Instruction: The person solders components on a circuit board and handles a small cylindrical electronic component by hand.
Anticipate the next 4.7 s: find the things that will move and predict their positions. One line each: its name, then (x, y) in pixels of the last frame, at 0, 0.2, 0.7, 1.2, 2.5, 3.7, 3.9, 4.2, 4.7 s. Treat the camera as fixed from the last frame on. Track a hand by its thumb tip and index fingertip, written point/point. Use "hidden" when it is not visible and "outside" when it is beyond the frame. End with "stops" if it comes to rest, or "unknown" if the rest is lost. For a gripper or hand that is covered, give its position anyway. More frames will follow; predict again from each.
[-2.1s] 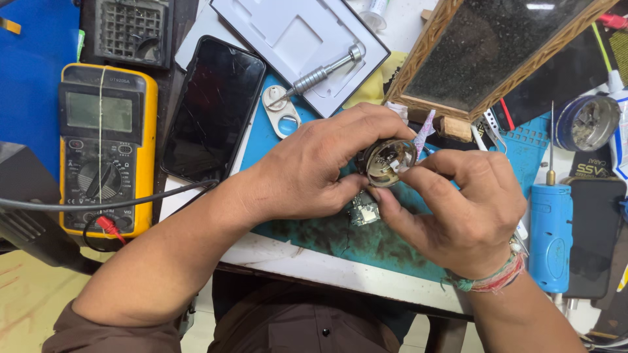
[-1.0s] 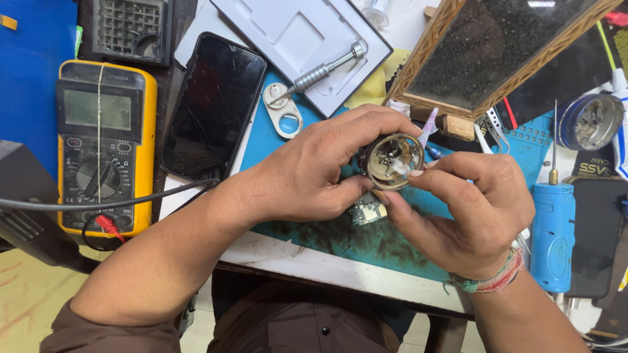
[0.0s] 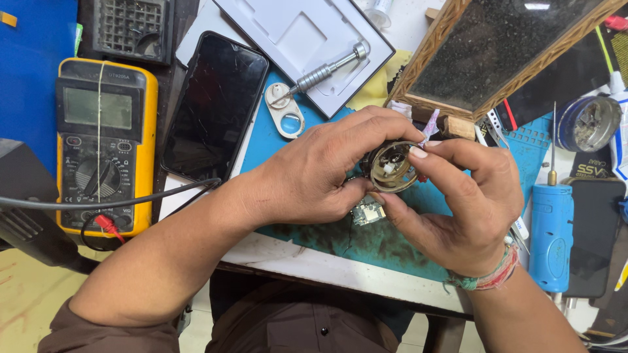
cylindrical metal component with bracket and red tip: (394, 166) (392, 166) (395, 164) (393, 162) (399, 163) (414, 141) stops
left hand: (369, 183)/(410, 135) (365, 183)/(415, 133) (370, 179)/(408, 132) (375, 171)/(406, 129) (391, 163)/(414, 115) (393, 177)/(401, 100) (391, 174)/(411, 96) (389, 168)/(419, 88) (391, 172)/(413, 93)
right hand: (382, 188)/(417, 154) (383, 191)/(405, 154) (382, 186)/(409, 170) (380, 183)/(399, 157) (386, 188)/(425, 126) (405, 186)/(444, 134) (407, 181)/(450, 130) (415, 184)/(457, 116) (424, 168)/(448, 109)

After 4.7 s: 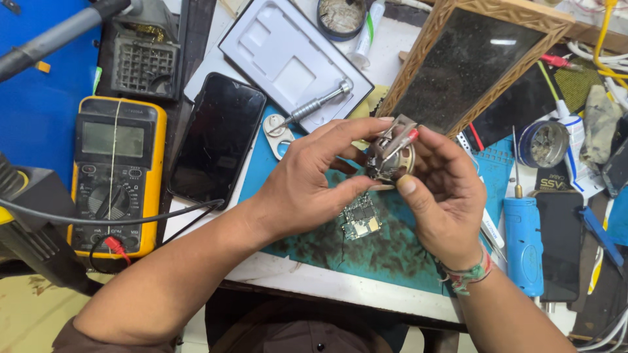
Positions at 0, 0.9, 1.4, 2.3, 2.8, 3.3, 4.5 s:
cylindrical metal component with bracket and red tip: (394, 154) (392, 157) (390, 162) (392, 164) (393, 165) (398, 173) (391, 209)
left hand: (377, 185)/(392, 117) (363, 147)/(378, 140) (364, 151)/(373, 146) (366, 157)/(373, 152) (369, 161)/(377, 158) (376, 166)/(382, 162) (398, 242)/(389, 182)
right hand: (405, 181)/(421, 130) (402, 190)/(421, 157) (420, 183)/(424, 146) (432, 175)/(406, 145) (430, 168)/(399, 152) (419, 166)/(391, 140) (423, 176)/(416, 152)

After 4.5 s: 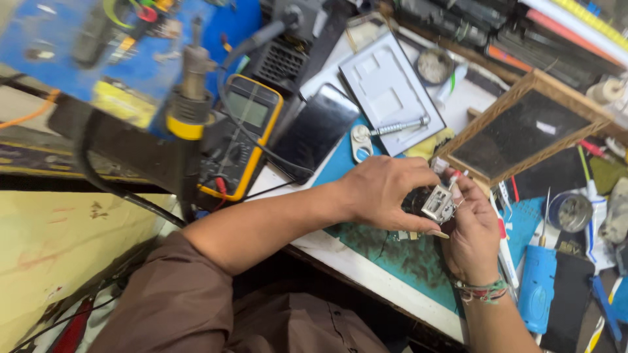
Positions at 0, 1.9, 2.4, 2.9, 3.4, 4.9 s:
cylindrical metal component with bracket and red tip: (438, 202) (48, 66) (48, 66) (48, 66) (48, 66) hidden
round metal component with white tip: hidden outside outside (280, 89) (459, 219) (426, 192)
red and green rubber bands: hidden outside hidden hidden hidden (396, 118)
left hand: (436, 234)/(433, 185) outside outside unknown
right hand: (457, 192)/(453, 173) (437, 197)/(450, 174) (432, 202)/(441, 186) (432, 212)/(437, 195) (471, 212)/(442, 199) (451, 198)/(431, 185)

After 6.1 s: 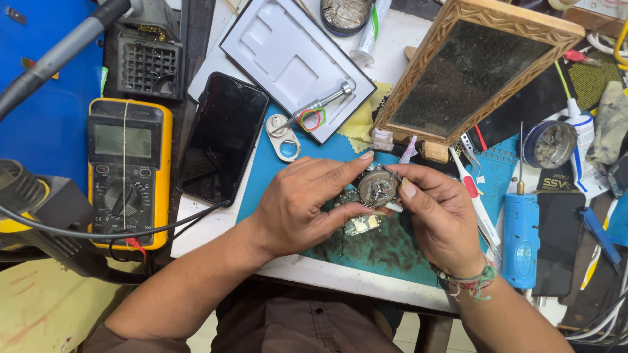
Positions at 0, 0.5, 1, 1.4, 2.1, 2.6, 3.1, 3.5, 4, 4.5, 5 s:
round metal component with white tip: (377, 188) (376, 187) (377, 187) (377, 186) (375, 189) (373, 186) (373, 190) (375, 192) (363, 194) (367, 195) (366, 199)
left hand: (368, 217)/(369, 154) (368, 216)/(369, 152) (368, 217)/(369, 153) (368, 215)/(370, 151) (371, 218)/(369, 155) (366, 209)/(366, 150) (358, 204)/(356, 149) (351, 205)/(362, 184) (341, 201)/(357, 180) (345, 203)/(358, 183) (339, 204)/(359, 191)
right hand: (410, 188)/(389, 171) (419, 183)/(390, 170) (424, 180)/(390, 170) (425, 178)/(389, 170) (422, 180)/(390, 174) (414, 183)/(389, 173) (405, 188)/(384, 170) (401, 194)/(388, 176) (380, 202)/(382, 178) (378, 209)/(392, 171) (406, 213)/(398, 171)

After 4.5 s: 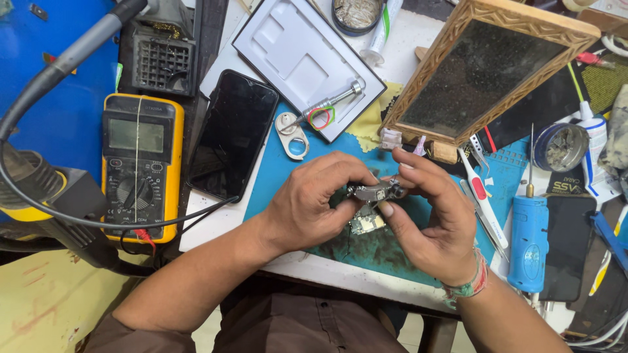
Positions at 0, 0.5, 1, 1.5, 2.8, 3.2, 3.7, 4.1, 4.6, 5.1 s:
round metal component with white tip: (377, 191) (376, 195) (376, 199) (373, 197) (385, 189) (395, 180) (390, 185) (390, 184) (386, 185) (386, 188)
left hand: (355, 199)/(369, 179) (348, 200)/(369, 187) (353, 196)/(372, 192) (343, 189)/(367, 172) (361, 201)/(375, 191) (347, 186)/(364, 159) (374, 207)/(371, 180) (369, 202)/(373, 180) (364, 195)/(370, 179) (361, 195)/(369, 173)
right hand: (387, 205)/(403, 167) (415, 210)/(409, 168) (414, 205)/(407, 168) (414, 205)/(411, 171) (390, 203)/(385, 192) (407, 191)/(399, 175) (400, 195)/(395, 175) (399, 198)/(393, 165) (395, 199)/(395, 166) (398, 202)/(401, 172)

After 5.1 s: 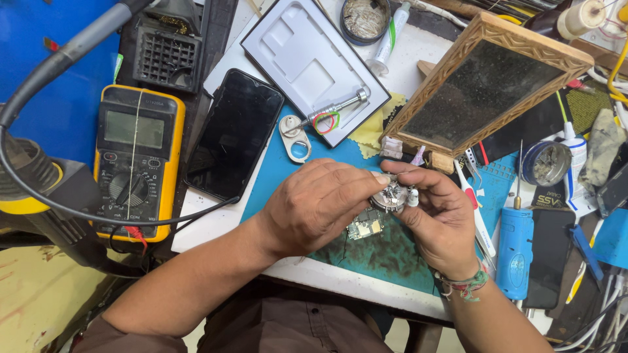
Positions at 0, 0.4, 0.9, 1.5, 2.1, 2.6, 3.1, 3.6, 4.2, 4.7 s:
left hand: (368, 200)/(380, 178) (368, 201)/(378, 186) (365, 210)/(383, 196) (364, 210)/(371, 202) (368, 211)/(380, 199) (371, 210)/(375, 206) (369, 212)/(369, 211) (370, 212)/(367, 214) (358, 188)/(375, 164) (368, 200)/(374, 174)
right hand: (399, 207)/(403, 178) (411, 230)/(403, 181) (391, 221)/(400, 176) (388, 227)/(397, 178) (397, 210)/(395, 176) (395, 208)/(395, 177) (405, 199)/(397, 180) (406, 199)/(398, 181) (403, 203)/(411, 173) (399, 205)/(405, 174)

